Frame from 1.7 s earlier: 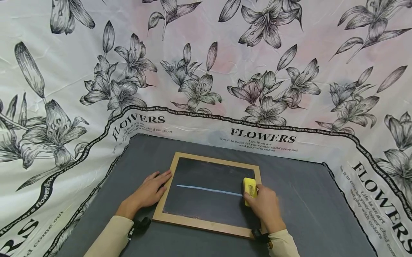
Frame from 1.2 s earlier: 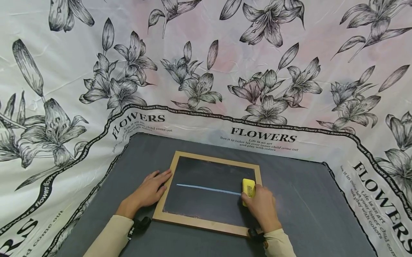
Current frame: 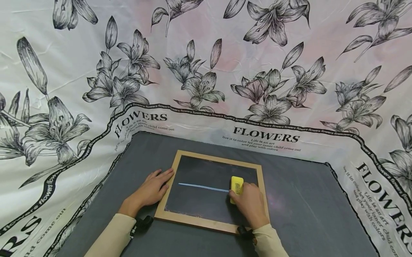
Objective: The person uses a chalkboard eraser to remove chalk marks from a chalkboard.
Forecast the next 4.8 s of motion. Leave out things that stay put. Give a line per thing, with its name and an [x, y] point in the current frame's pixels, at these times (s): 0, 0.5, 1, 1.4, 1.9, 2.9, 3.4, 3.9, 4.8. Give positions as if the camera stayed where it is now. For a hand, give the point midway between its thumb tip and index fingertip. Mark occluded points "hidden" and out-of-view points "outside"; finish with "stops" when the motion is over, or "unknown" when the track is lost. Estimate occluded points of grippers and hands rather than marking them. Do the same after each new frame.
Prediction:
yellow chalkboard eraser: [236, 190] [230, 189] [222, 188] [219, 187] [213, 186] [200, 184] [195, 183] [189, 182] [183, 182]
right hand: [240, 190] [233, 189] [225, 188] [221, 187] [214, 186] [202, 183] [197, 181] [192, 181] [186, 179]

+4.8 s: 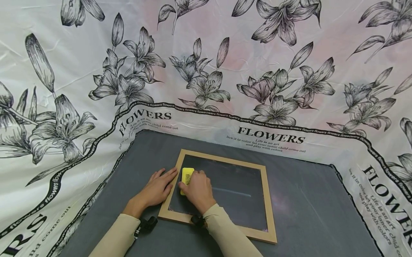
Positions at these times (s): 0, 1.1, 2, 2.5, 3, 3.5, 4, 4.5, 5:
yellow chalkboard eraser: [187, 181] [194, 183] [207, 185] [215, 186] [224, 188] [233, 190] [243, 192] [253, 195] [258, 197]
right hand: [190, 179] [198, 181] [209, 185] [217, 187] [226, 187] [235, 190] [246, 191] [256, 194] [262, 194]

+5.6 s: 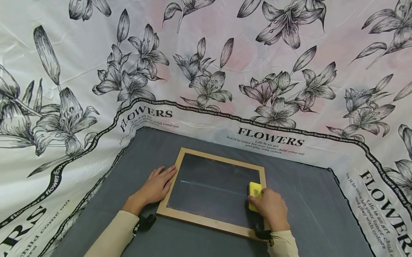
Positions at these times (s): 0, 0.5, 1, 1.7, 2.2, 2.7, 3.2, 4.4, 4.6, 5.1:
yellow chalkboard eraser: [255, 196] [249, 195] [241, 193] [229, 190] [221, 188] [215, 186] [208, 185] [196, 181] [194, 181] [190, 180]
right hand: [258, 196] [252, 195] [244, 194] [232, 190] [223, 188] [216, 187] [210, 185] [197, 183] [196, 182] [192, 181]

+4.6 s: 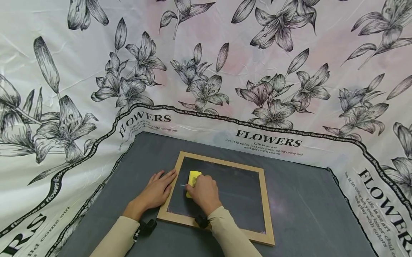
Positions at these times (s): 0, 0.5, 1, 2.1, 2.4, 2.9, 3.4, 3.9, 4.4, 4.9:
yellow chalkboard eraser: [194, 184] [190, 183] [187, 183] [189, 184] [192, 185] [199, 187] [204, 187] [209, 188] [216, 189] [222, 190]
right hand: [195, 185] [192, 184] [189, 184] [191, 184] [195, 185] [202, 186] [207, 187] [213, 188] [218, 189] [225, 190]

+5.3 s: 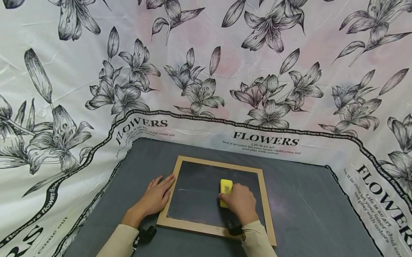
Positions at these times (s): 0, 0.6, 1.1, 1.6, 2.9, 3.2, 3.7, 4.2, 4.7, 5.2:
yellow chalkboard eraser: [226, 193] [233, 194] [240, 195] [244, 196] [251, 197] [252, 197] [255, 198] [255, 198] [251, 197] [244, 197]
right hand: [229, 193] [236, 194] [242, 196] [246, 197] [253, 198] [254, 197] [257, 197] [257, 198] [253, 198] [247, 197]

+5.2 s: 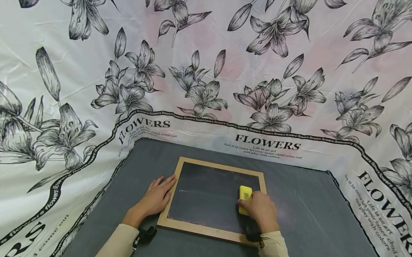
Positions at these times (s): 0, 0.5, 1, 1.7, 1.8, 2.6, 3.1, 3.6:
yellow chalkboard eraser: [245, 200] [237, 199] [229, 197] [219, 196] [219, 196] [213, 195] [207, 195] [202, 194]
right hand: [248, 200] [240, 199] [231, 198] [222, 196] [221, 195] [215, 196] [209, 196] [204, 195]

